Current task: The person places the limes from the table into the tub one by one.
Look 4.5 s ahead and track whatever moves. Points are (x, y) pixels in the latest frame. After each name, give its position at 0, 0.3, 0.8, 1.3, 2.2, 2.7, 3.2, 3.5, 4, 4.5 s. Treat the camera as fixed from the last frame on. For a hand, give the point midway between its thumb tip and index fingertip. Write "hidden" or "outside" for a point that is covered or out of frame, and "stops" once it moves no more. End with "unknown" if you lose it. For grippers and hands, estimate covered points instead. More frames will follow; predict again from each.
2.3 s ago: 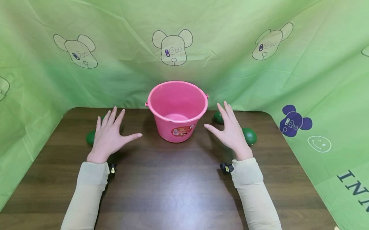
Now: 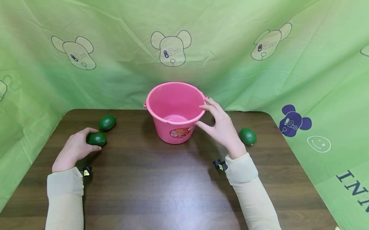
pink plastic bucket: (176, 113) (175, 113) (175, 114) (177, 117) (171, 130) (171, 143) (171, 149) stops
green lime: (97, 139) (98, 139) (96, 135) (97, 128) (103, 120) (105, 117) (105, 116) (105, 117) (107, 117) (110, 118)
left hand: (110, 139) (109, 138) (108, 133) (109, 127) (115, 122) (117, 119) (118, 119) (117, 118) (120, 118) (123, 119)
right hand: (207, 115) (207, 118) (206, 120) (208, 122) (207, 138) (211, 155) (212, 164) (205, 160) (208, 142) (204, 144)

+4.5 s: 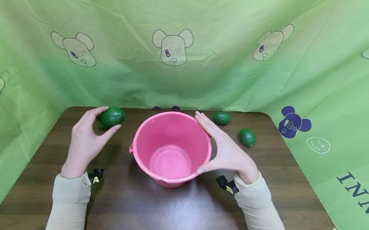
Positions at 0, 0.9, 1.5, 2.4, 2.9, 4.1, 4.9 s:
green lime: (112, 117) (117, 117) (118, 113) (127, 106) (137, 108) (153, 121) (158, 130)
left hand: (123, 118) (128, 119) (129, 114) (139, 109) (150, 112) (166, 123) (172, 133)

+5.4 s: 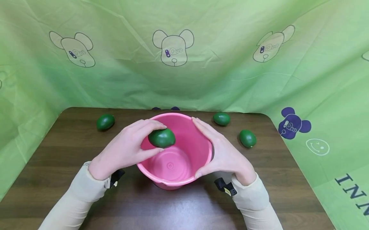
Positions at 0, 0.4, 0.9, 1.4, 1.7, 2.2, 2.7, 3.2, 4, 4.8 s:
green lime: (161, 138) (163, 142) (164, 144) (177, 165) stops
left hand: (174, 141) (175, 144) (176, 145) (176, 143) (176, 143) (175, 139) (171, 133) (168, 129) (153, 117) (138, 106)

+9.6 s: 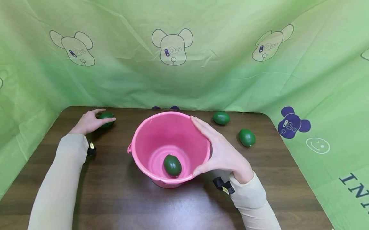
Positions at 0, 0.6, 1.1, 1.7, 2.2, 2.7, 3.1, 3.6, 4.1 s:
green lime: (105, 119) (105, 120) (105, 118) (105, 117) (106, 114) (108, 112) (110, 110) (114, 107) (117, 103)
left hand: (120, 113) (117, 117) (117, 115) (118, 114) (119, 112) (121, 110) (124, 107) (127, 105) (130, 102)

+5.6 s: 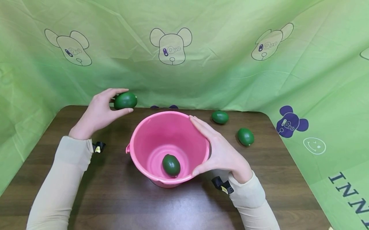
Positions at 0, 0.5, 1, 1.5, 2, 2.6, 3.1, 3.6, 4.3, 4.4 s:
green lime: (125, 101) (128, 101) (133, 103) (136, 106) (140, 112) (144, 119) (149, 127) (150, 132) (151, 137) (152, 138)
left hand: (140, 100) (144, 101) (147, 103) (151, 108) (154, 113) (159, 121) (163, 129) (165, 135) (167, 140) (167, 141)

